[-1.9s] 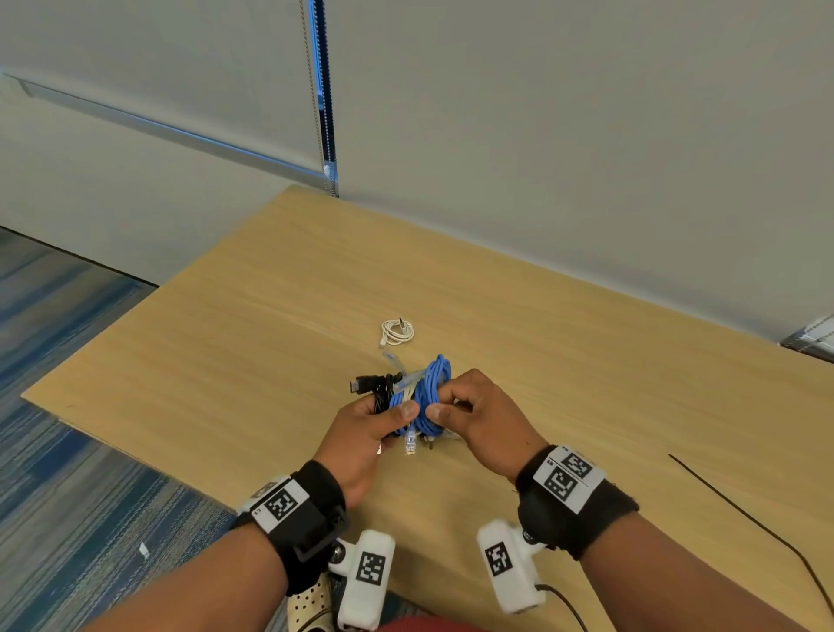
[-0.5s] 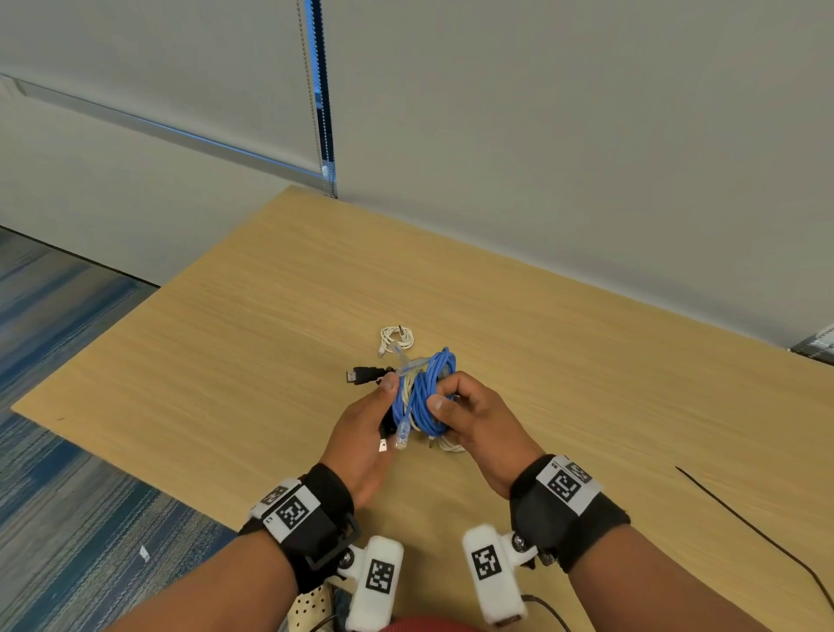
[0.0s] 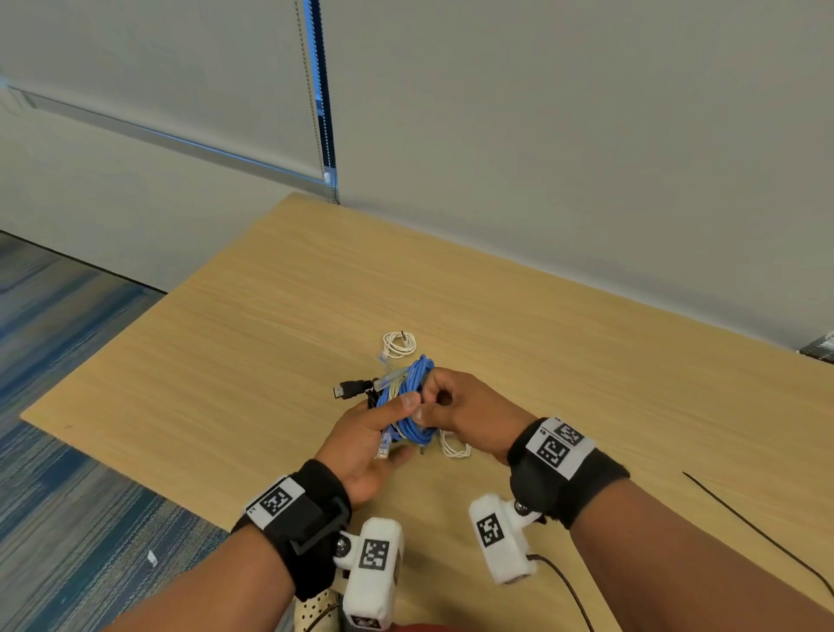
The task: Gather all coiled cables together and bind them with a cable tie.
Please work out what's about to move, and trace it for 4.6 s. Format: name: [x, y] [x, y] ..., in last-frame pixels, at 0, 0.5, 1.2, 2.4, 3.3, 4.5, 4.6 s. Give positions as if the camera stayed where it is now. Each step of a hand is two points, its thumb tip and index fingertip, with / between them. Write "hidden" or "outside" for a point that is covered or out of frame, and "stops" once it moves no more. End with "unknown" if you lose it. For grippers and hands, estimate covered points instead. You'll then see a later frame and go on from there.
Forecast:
bundle of blue and black coiled cables: [400, 397] [353, 394] [371, 401] [401, 403] [418, 406] [395, 391] [391, 393]
small white coiled cable: [399, 344] [399, 344] [428, 375] [423, 402] [437, 414] [418, 410] [413, 400]
left hand: [420, 400]/[426, 394] [360, 388]/[365, 383] [379, 394]/[386, 395] [415, 410]/[421, 400] [412, 418]/[427, 403] [421, 410]/[420, 397] [409, 407]/[410, 397]
right hand: [412, 413]/[427, 410] [398, 370]/[397, 349] [442, 387]/[443, 369] [433, 405]/[428, 416] [431, 379]/[461, 419] [423, 408]/[430, 399] [452, 400]/[453, 404]

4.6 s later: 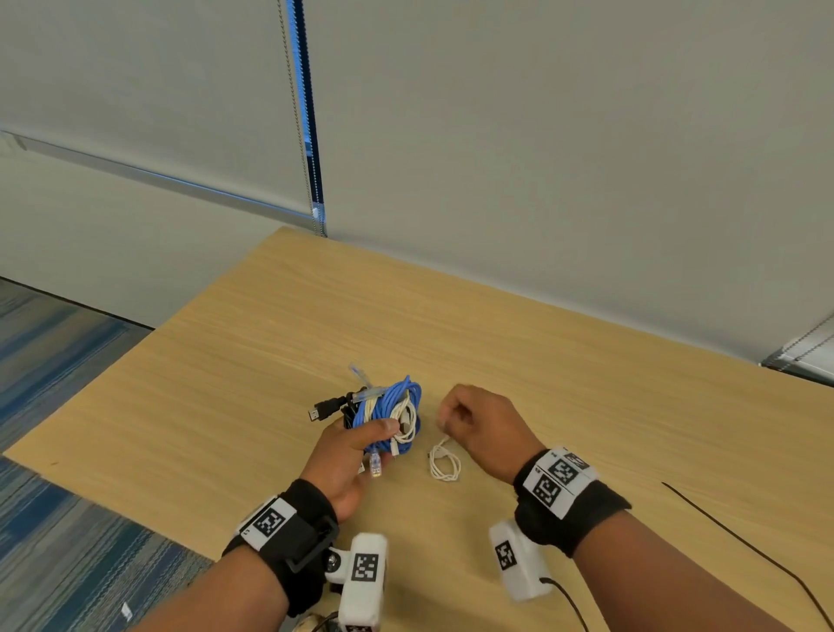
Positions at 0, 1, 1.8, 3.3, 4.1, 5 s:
bundle of blue and black coiled cables: [382, 414] [404, 414] [474, 417] [481, 420] [504, 443] [497, 458]
small white coiled cable: [444, 463] [430, 414] [500, 439] [505, 442] [532, 453] [525, 479]
black cable tie: [756, 547] [756, 547] [756, 547] [770, 524] hidden hidden
left hand: [400, 428]/[400, 418] [424, 431]/[429, 422] [488, 439]/[489, 425] [496, 437]/[497, 435] [477, 429]/[498, 436] [476, 452]/[494, 450]
right hand: [441, 419]/[442, 423] [437, 429]/[439, 436] [540, 440]/[546, 448] [521, 440]/[506, 440] [546, 470]/[534, 470] [541, 490]/[527, 495]

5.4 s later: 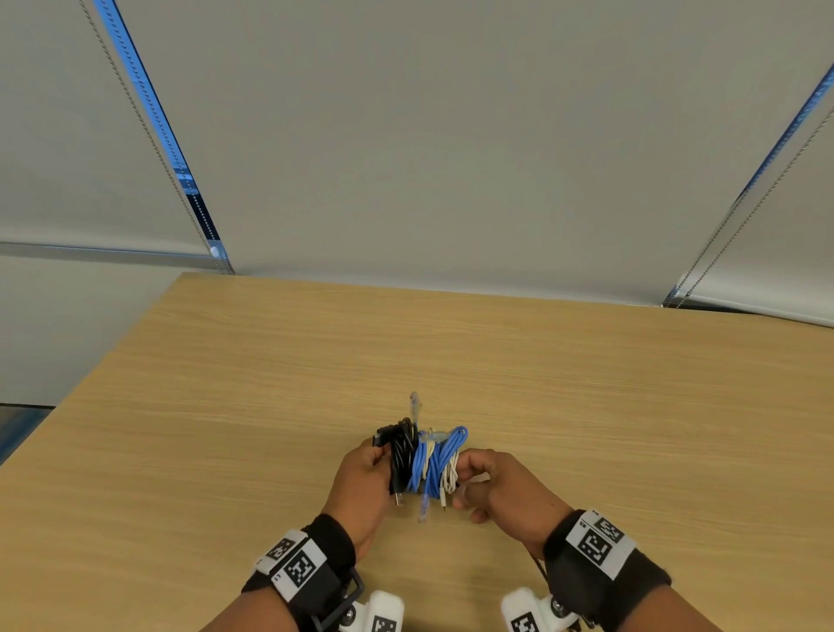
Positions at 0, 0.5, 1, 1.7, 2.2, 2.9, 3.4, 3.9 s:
bundle of blue and black coiled cables: [425, 460] [421, 456] [415, 449] [432, 466] [434, 467] [434, 476] [434, 459] [412, 394]
small white coiled cable: [451, 474] [452, 473] [442, 455] [455, 468] [459, 465] [464, 457] [468, 451] hidden
black cable tie: [537, 562] [542, 536] [366, 402] [429, 415] [433, 417] [434, 429] [425, 412] [377, 376]
left hand: [395, 447]/[420, 442] [368, 432]/[378, 448] [349, 384]/[362, 397] [414, 418]/[428, 411] [417, 417]/[431, 414] [431, 431]/[443, 420] [423, 429]/[428, 431] [403, 377]/[411, 381]
right hand: [463, 495]/[454, 489] [481, 480]/[469, 467] [491, 412]/[456, 438] [442, 423]/[437, 418] [449, 422]/[443, 420] [441, 434]/[445, 437] [449, 384]/[466, 421] [400, 372]/[405, 410]

